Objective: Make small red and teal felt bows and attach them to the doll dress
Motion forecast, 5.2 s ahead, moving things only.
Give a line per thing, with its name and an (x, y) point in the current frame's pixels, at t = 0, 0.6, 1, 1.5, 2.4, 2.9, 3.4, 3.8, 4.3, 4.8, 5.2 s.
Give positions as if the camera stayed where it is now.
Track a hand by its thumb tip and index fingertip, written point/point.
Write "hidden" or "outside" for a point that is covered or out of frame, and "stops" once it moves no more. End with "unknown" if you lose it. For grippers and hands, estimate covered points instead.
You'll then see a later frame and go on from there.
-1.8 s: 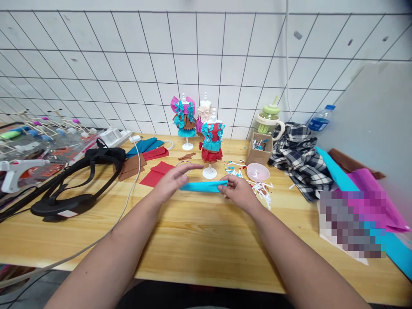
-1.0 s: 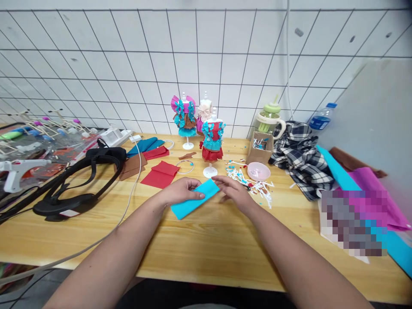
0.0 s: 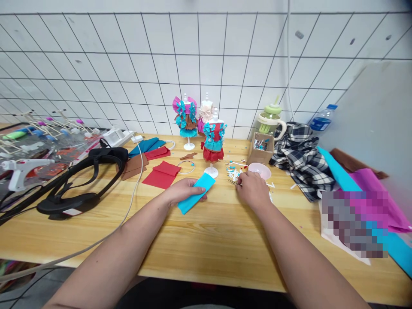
right hand: (239, 183)/(239, 183) (213, 189)/(215, 200) (213, 189)/(214, 199) (212, 187)/(213, 198) (212, 188)/(213, 198) (211, 189)/(213, 198) (211, 188)/(215, 198) stops

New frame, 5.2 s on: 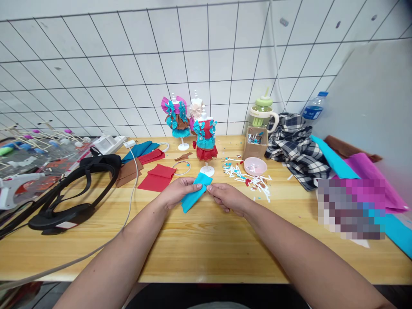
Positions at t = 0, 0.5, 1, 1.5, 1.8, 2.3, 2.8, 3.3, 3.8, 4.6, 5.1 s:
left hand: (203, 186)/(204, 188) (204, 188)/(205, 189) (204, 188)/(206, 189) (205, 189)/(208, 189) (205, 190)/(205, 192) (205, 193)/(206, 195) (205, 188)/(206, 192) (205, 189)/(206, 192) (205, 189)/(205, 193) (205, 194)/(204, 198) (207, 194)/(206, 198)

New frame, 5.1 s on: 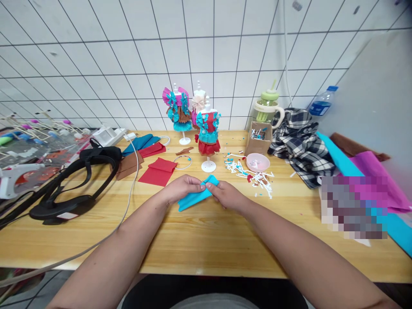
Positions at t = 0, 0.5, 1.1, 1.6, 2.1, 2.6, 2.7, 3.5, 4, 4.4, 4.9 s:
folded teal felt sheet: (198, 196) (162, 162) (156, 171) stops
long teal felt strip: hidden (216, 180) (204, 205) (205, 185) (206, 179) (200, 174) (198, 177) (202, 190) (210, 207) (208, 200) (198, 201)
small black thread snips: hidden (215, 184) (209, 195) (218, 181) (219, 177) (226, 174) (227, 173) (235, 167) (233, 165) (236, 166) (236, 171)
left hand: (208, 189)/(207, 193) (167, 163)/(168, 157) (198, 175)/(197, 178) (206, 185)/(205, 189) (204, 178)/(203, 183) (182, 170)/(182, 176) (178, 174)/(178, 179) (202, 198)/(197, 198) (208, 196)/(215, 177) (211, 191)/(208, 192) (208, 188)/(208, 190)
right hand: (206, 184)/(214, 196) (218, 187)/(221, 186) (208, 206)/(208, 199) (211, 184)/(210, 183) (211, 184)/(212, 179) (218, 178)/(219, 179) (219, 176)/(219, 176) (226, 178)/(227, 174) (235, 170)/(227, 172) (227, 177)/(224, 163) (229, 167)/(227, 158)

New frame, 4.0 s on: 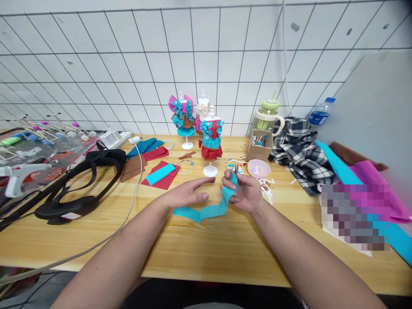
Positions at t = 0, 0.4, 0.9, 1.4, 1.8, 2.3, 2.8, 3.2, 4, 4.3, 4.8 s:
long teal felt strip: (212, 211) (209, 202) (200, 206) (201, 201) (206, 202) (204, 203) (206, 203) (205, 203) (204, 204) stops
small black thread snips: (236, 171) (238, 171) (238, 176) (225, 190) (221, 193) (222, 193) (221, 191) (218, 192) (217, 192) (219, 192) (220, 195)
left hand: (211, 200)/(217, 182) (213, 195)/(210, 196) (211, 192)/(210, 195) (209, 184)/(212, 179) (212, 188)/(215, 179) (213, 189)/(215, 176) (214, 190)/(215, 177) (215, 193)/(217, 180) (215, 194)/(216, 179) (214, 193)/(217, 178) (217, 198)/(220, 183)
right hand: (237, 175)/(229, 177) (229, 181)/(226, 169) (231, 172)/(229, 163) (222, 180)/(220, 193) (218, 182)/(217, 196) (218, 183)/(218, 196) (217, 183)/(220, 197) (216, 185)/(219, 198) stops

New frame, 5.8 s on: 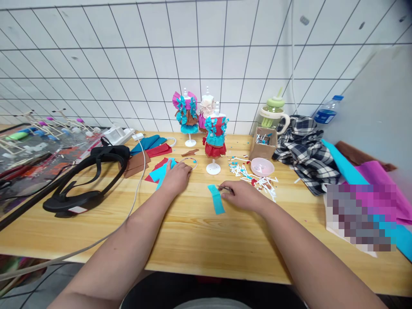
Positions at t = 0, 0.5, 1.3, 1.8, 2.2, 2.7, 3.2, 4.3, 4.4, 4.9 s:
small black thread snips: (225, 189) (228, 183) (227, 184) (225, 185) (227, 184) (228, 180) hidden hidden hidden (225, 184)
thin tape roll: (189, 163) (186, 158) (211, 178) (210, 179) (209, 178) (206, 181) (202, 177) (190, 170) stops
left hand: (189, 173)/(193, 172) (192, 163)/(191, 159) (216, 193)/(220, 194) (216, 193)/(219, 196) (216, 190)/(219, 194) (210, 185)/(211, 192) (207, 178)/(205, 186) (217, 188)/(216, 190) (218, 188)/(217, 190) (216, 181)/(220, 181)
right hand: (224, 195)/(219, 190) (229, 184)/(225, 177) (219, 183)/(217, 175) (217, 188)/(218, 182) (219, 184)/(218, 177) (223, 179)/(223, 181) (220, 181)/(218, 185) (221, 183)/(222, 187) (221, 183)/(222, 184) (221, 182)/(218, 181)

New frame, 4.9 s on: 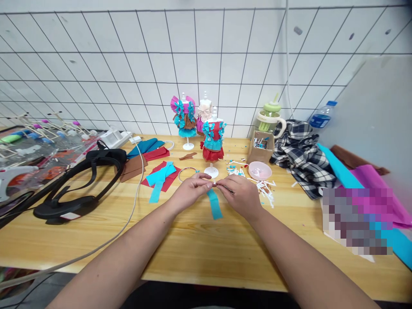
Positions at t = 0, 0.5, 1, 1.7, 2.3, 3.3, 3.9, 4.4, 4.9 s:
left hand: (214, 185)/(218, 186) (216, 188)/(217, 188) (211, 183)/(211, 186) (208, 183)/(211, 185) (212, 188)/(214, 189) (212, 190)/(212, 194) (215, 196)/(215, 194) (224, 213)/(219, 207) (224, 210)/(219, 205)
right hand: (219, 186)/(216, 185) (219, 187)/(216, 187) (216, 187)/(210, 184) (215, 188)/(208, 183) (218, 186)/(217, 187) (217, 190)/(212, 186) (230, 184)/(227, 185) (232, 189)/(230, 190) (234, 188)/(233, 188)

